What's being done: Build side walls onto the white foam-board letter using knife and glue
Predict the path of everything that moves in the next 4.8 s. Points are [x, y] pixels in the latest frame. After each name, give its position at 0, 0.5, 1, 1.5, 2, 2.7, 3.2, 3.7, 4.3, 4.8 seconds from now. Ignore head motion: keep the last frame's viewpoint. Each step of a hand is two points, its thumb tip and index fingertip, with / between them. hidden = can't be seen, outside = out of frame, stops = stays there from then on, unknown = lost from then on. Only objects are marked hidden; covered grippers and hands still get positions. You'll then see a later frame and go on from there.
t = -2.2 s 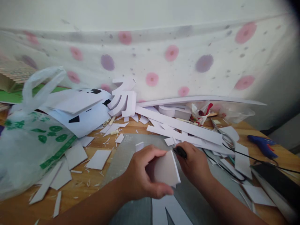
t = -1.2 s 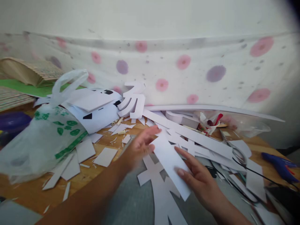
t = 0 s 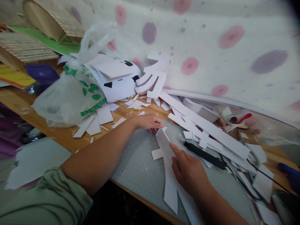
white foam-board wall piece: [167, 147] [168, 151] [171, 155] [169, 151] stops
white foam-board letter with crossed strokes: [170, 169] [170, 172] [170, 174] [172, 168] [173, 172] stops
left hand: [165, 129]/[161, 131] [165, 129]/[161, 132] [165, 130]/[161, 132] [165, 130]/[160, 132] [164, 130]/[160, 132] [164, 131]/[160, 134] [164, 131]/[160, 134] [166, 130]/[160, 133] [164, 131]/[160, 134] [170, 136]/[161, 135]
right hand: [175, 159]/[169, 143] [175, 166]/[167, 143] [176, 170]/[172, 145] [183, 166]/[175, 165] [183, 157]/[183, 165] [177, 158]/[181, 169] stops

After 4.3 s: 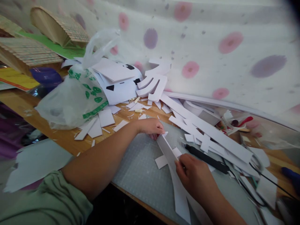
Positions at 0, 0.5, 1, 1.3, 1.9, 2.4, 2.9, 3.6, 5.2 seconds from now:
white foam-board wall piece: [169, 153] [170, 154] [173, 163] [173, 163] [173, 160] [175, 164] [175, 163] [176, 167] [172, 163]
black utility knife: [206, 158] [206, 158] [198, 154] [203, 157] outside [200, 149] [170, 143] [163, 145] [174, 131]
white foam-board letter with crossed strokes: [176, 177] [176, 177] [178, 183] [178, 184] [178, 183] [178, 186] stops
left hand: [165, 134]/[161, 137] [171, 139]/[162, 138] [174, 143]/[161, 138] [174, 143]/[160, 138] [174, 143]/[163, 138] [174, 143]/[164, 137] [168, 142]/[165, 139] [164, 141]/[163, 141] [172, 143]/[165, 138]
right hand: [177, 161]/[181, 172] [178, 161]/[183, 173] [195, 158]/[193, 155] [210, 165]/[201, 152] outside/[284, 149] [189, 155]/[180, 141] [165, 154]/[158, 147] [163, 156]/[155, 151] [183, 145]/[170, 144]

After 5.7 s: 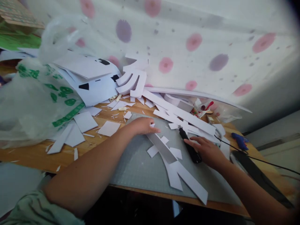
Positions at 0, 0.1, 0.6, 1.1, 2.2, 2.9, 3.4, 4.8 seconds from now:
white foam-board wall piece: [163, 149] [163, 149] [170, 141] [174, 133] [169, 117] [170, 121] [170, 122] [161, 110]
black utility knife: [190, 146] [196, 150] [196, 150] [196, 150] [188, 149] [191, 151] [191, 149] [184, 140]
white foam-board letter with crossed strokes: [171, 166] [171, 166] [169, 161] [165, 158] [166, 148] stops
left hand: [160, 131]/[152, 129] [160, 131]/[152, 129] [154, 126]/[153, 126] [150, 127]/[154, 123] [164, 113]/[159, 117] [168, 119]/[165, 127] [169, 121]/[165, 129] [155, 106]/[152, 111]
right hand: [200, 146]/[186, 140] [200, 145]/[191, 136] [181, 136]/[181, 140] [189, 130]/[186, 133] [179, 139]/[178, 127] [188, 136]/[181, 121] [188, 135]/[181, 121] [181, 137]/[173, 125]

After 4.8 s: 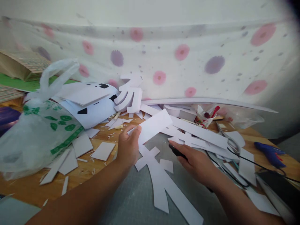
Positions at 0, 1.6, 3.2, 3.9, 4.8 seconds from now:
white foam-board wall piece: [149, 129] hidden [150, 128] [156, 136] [158, 138]
blue hot glue gun: [270, 153] [270, 153] [285, 128] [202, 146] [200, 151]
white foam-board offcut: hidden [193, 142] [202, 143] hidden hidden
right hand: [180, 157]/[169, 143] [189, 147]/[189, 133] [279, 124]/[276, 126] [189, 157]/[186, 152] [185, 157]/[186, 160]

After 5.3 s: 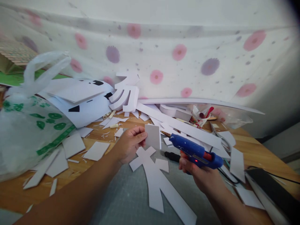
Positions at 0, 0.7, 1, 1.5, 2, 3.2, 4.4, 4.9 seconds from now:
white foam-board wall piece: [153, 137] [150, 132] [148, 130] [148, 126] [152, 130] [153, 130] [159, 138] [157, 137]
blue hot glue gun: [194, 151] [191, 153] [191, 154] [192, 154] [197, 153] hidden [156, 114] [156, 114]
left hand: [149, 133]/[147, 135] [147, 130]/[144, 133] [145, 129]/[141, 131] [144, 128]/[141, 131] [151, 136]/[147, 138] [152, 137]/[149, 139] [157, 142]/[155, 138] [154, 141]/[155, 136]

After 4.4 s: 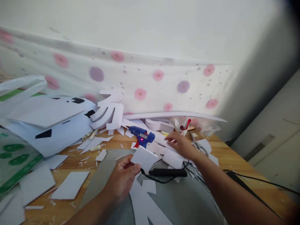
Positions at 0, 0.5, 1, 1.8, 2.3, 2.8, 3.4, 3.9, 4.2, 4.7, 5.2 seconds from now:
white foam-board wall piece: [144, 159] [142, 158] [141, 158] [142, 158] [147, 163] [150, 166] [148, 164] [157, 176] [148, 171] [131, 147] [132, 149]
blue hot glue gun: [142, 135] [142, 135] [142, 135] [142, 135] [142, 135] [142, 135] [142, 135] [154, 147] [170, 148] [173, 162] [171, 165]
translucent glue stick: hidden hidden [186, 115] [196, 153] [196, 149] [190, 152] [189, 156] [200, 174] [217, 187] [223, 192] [220, 192]
left hand: [141, 165]/[140, 159] [139, 163]/[140, 158] [138, 165]/[138, 158] [139, 166]/[140, 156] [142, 171]/[144, 163] [146, 173]/[146, 167] [145, 173]/[145, 167] [151, 185]/[151, 179] [144, 176]/[147, 164] [130, 154]/[128, 158] [130, 155]/[129, 161]
right hand: [168, 141]/[165, 139] [178, 123]/[179, 122] [190, 113]/[190, 114] [200, 156]/[201, 154] [209, 151]/[209, 153] [198, 149]/[198, 162] [210, 165]/[190, 138] [157, 159]/[151, 154] [167, 154]/[160, 152] [162, 174]/[159, 172] [158, 173]/[158, 179]

